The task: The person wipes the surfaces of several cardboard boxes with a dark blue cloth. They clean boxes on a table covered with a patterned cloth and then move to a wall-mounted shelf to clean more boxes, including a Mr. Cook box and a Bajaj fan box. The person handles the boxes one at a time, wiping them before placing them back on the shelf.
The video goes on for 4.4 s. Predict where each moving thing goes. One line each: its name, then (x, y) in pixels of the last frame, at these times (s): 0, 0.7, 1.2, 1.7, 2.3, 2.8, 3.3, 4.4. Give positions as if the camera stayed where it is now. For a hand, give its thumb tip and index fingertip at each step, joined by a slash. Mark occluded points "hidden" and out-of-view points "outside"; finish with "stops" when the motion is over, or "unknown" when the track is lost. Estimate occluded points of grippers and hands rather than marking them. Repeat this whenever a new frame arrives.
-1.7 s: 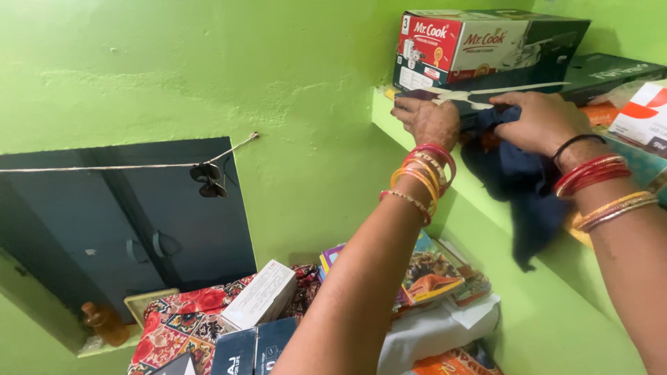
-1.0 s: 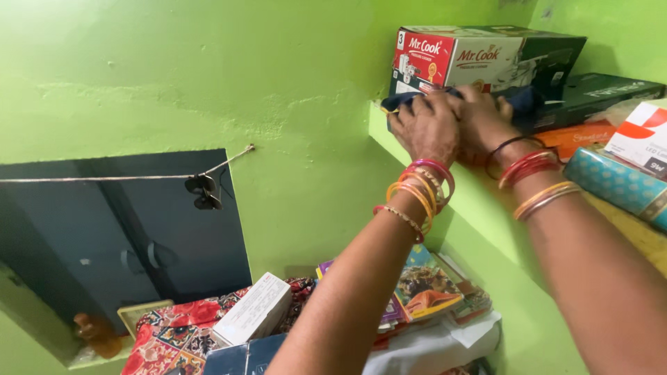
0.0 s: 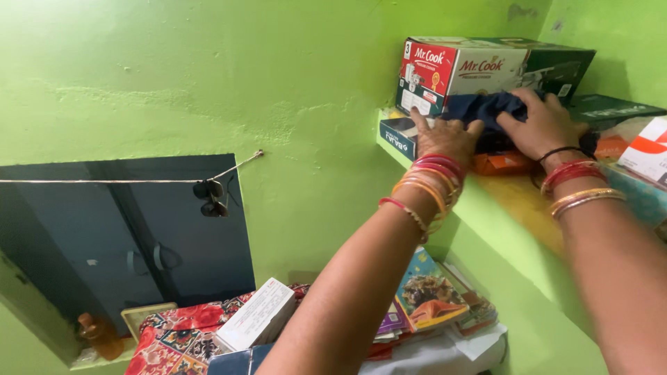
dark blue cloth: (486, 109) (498, 110) (483, 104) (554, 66) (413, 86) (381, 196) (406, 186) (353, 191)
long flat dark Bajaj box: (498, 135) (510, 137) (511, 132) (524, 129) (515, 130) (515, 130) (524, 130) (517, 108)
long flat orange box: (516, 161) (516, 161) (516, 161) (516, 161) (516, 161) (516, 161) (590, 196) (567, 297)
left hand: (463, 153)/(476, 127) (515, 170)/(509, 129) (511, 168)/(503, 134) (499, 152)/(514, 107) (417, 74)/(393, 63) (474, 167)/(466, 122) (482, 130)/(468, 124) (419, 119)/(416, 110)
right hand: (497, 118)/(511, 94) (513, 119)/(529, 94) (506, 116)/(509, 96) (585, 91)/(583, 63) (424, 97)/(423, 70) (490, 164)/(514, 147) (491, 164)/(506, 154) (585, 176)/(559, 139)

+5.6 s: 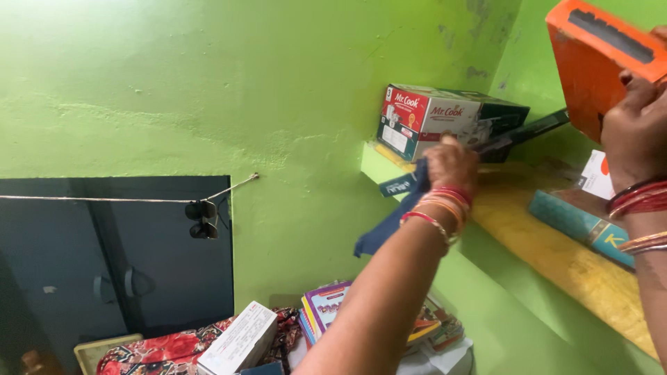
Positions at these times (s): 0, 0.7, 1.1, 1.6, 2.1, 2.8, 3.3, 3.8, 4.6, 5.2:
dark blue cloth: (394, 219) (403, 212) (440, 223) (439, 232) (410, 188) (415, 184) (420, 191) (426, 190) (429, 189) (414, 221)
long flat dark Bajaj box: (490, 148) (487, 173) (461, 178) (488, 157) stops
long flat orange box: (599, 68) (502, 111) (512, 155) (506, 147) (500, 146) (501, 143) (505, 141) (505, 140) (495, 143) (488, 144)
left hand: (456, 166)/(449, 162) (465, 181)/(463, 182) (444, 175)/(443, 172) (443, 171)/(437, 169) (456, 159)/(455, 148) (464, 149)/(465, 149) (478, 161)/(478, 157) (482, 155)/(479, 149) (486, 168)/(478, 156) (484, 159)/(479, 156)
right hand: (647, 95)/(638, 74) (546, 114)/(533, 96) (482, 169)/(467, 151) (447, 169)/(444, 137) (500, 160)/(484, 148) (501, 160)/(505, 143) (508, 156)/(508, 141) (504, 155)/(509, 142) (507, 161)/(506, 152) (490, 168)/(492, 159)

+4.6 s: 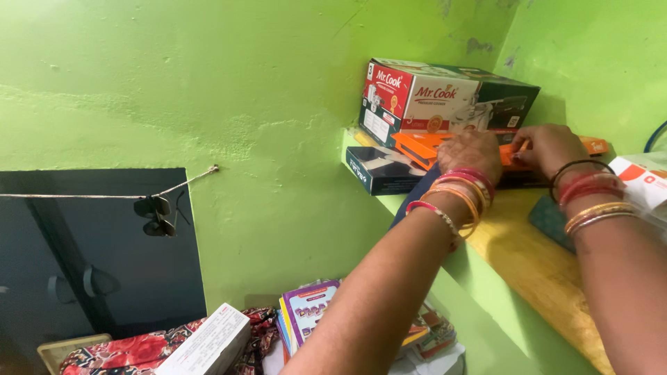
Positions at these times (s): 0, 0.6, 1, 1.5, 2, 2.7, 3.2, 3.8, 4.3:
dark blue cloth: (417, 196) (399, 230) (399, 225) (401, 224) (450, 202) (484, 200) (425, 184) (214, 272) outside
long flat dark Bajaj box: (505, 179) (505, 179) (505, 179) (505, 179) (505, 179) (439, 187) (519, 179) hidden hidden
long flat orange box: (505, 151) (495, 149) (500, 142) (511, 146) (512, 220) (512, 220) (512, 220) hidden hidden
left hand: (491, 172)/(481, 154) (488, 157)/(483, 152) (486, 168)/(481, 167) (488, 172)/(484, 168) (447, 95)/(444, 110) (377, 126)/(356, 151) (386, 133)/(366, 127) (204, 210)/(230, 223) (199, 362)/(200, 365)
right hand: (518, 159)/(518, 147) (496, 167)/(499, 155) (491, 162)/(497, 163) (504, 164)/(507, 157) (473, 113)/(457, 113) (516, 121)/(509, 105) (439, 122)/(430, 112) (201, 240)/(197, 223) outside/(175, 362)

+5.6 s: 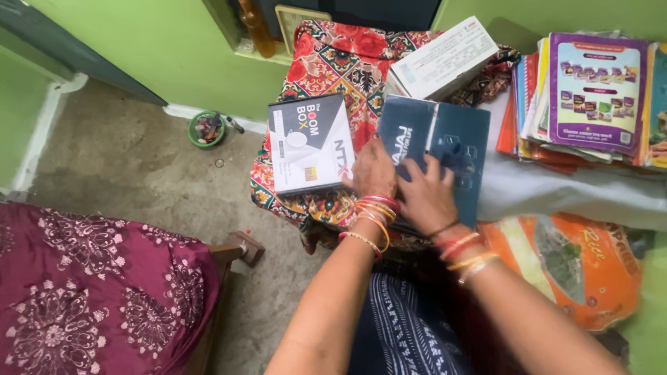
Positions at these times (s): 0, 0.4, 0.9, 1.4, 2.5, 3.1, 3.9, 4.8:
dark blue cloth: (443, 167) (414, 129) (486, 169) (530, 206) (570, 205) (570, 181) (528, 214) (641, 176)
large dark blue Bajaj fan box: (436, 156) (442, 164) (448, 175) (463, 174) (485, 187) (495, 184) (480, 180) (579, 174)
left hand: (377, 141)/(377, 146) (392, 152)/(381, 148) (412, 162)/(388, 166) (429, 150)/(398, 159) (449, 150)/(421, 168) (484, 129)/(431, 133) (473, 135)/(430, 131) (569, 90)/(489, 93)
right hand: (399, 197)/(396, 174) (416, 140)/(419, 118) (475, 170)/(504, 148) (520, 177)/(512, 185) (556, 178)/(538, 184) (557, 166)/(550, 150) (513, 196)/(538, 161) (602, 163)/(660, 126)

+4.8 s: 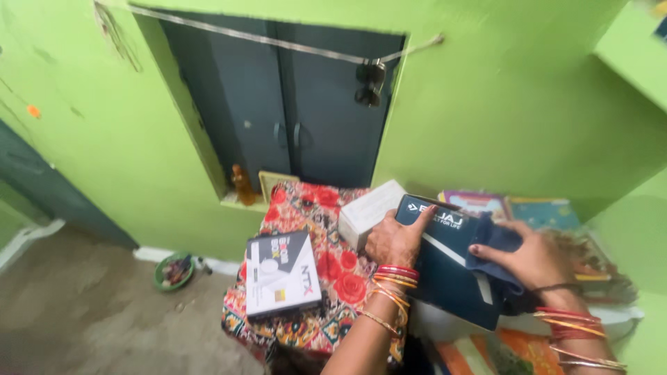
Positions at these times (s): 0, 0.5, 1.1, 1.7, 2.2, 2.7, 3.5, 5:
dark blue cloth: (500, 260) outside hidden hidden hidden hidden outside outside
large dark blue Bajaj fan box: (450, 260) hidden hidden hidden hidden hidden outside outside
left hand: (435, 210)/(396, 214) (513, 20)/(439, 46) unknown
right hand: (473, 253)/(501, 227) (596, 114)/outside unknown

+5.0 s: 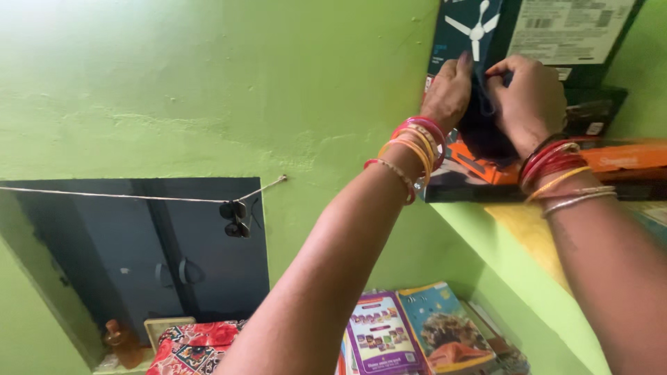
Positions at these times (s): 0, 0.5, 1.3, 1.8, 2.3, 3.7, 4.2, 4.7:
dark blue cloth: (485, 125) (613, 206) (581, 229) stops
long flat orange box: (578, 162) (551, 159) (564, 131) (528, 166) (519, 165) (514, 163) (512, 166) (513, 157)
left hand: (472, 73)/(475, 63) (567, 132)/(565, 129) (553, 128)/(547, 127) (476, 177)/(486, 146) (524, 180)/(516, 142) (507, 165)/(522, 143) (508, 160)/(519, 153) (508, 135)/(518, 127)
right hand: (495, 76)/(494, 77) (589, 143)/(588, 144) (600, 171)/(645, 103) (577, 181)/(560, 150) (593, 178)/(586, 164) (574, 176)/(571, 170) (563, 209)/(564, 200) (535, 177)/(511, 155)

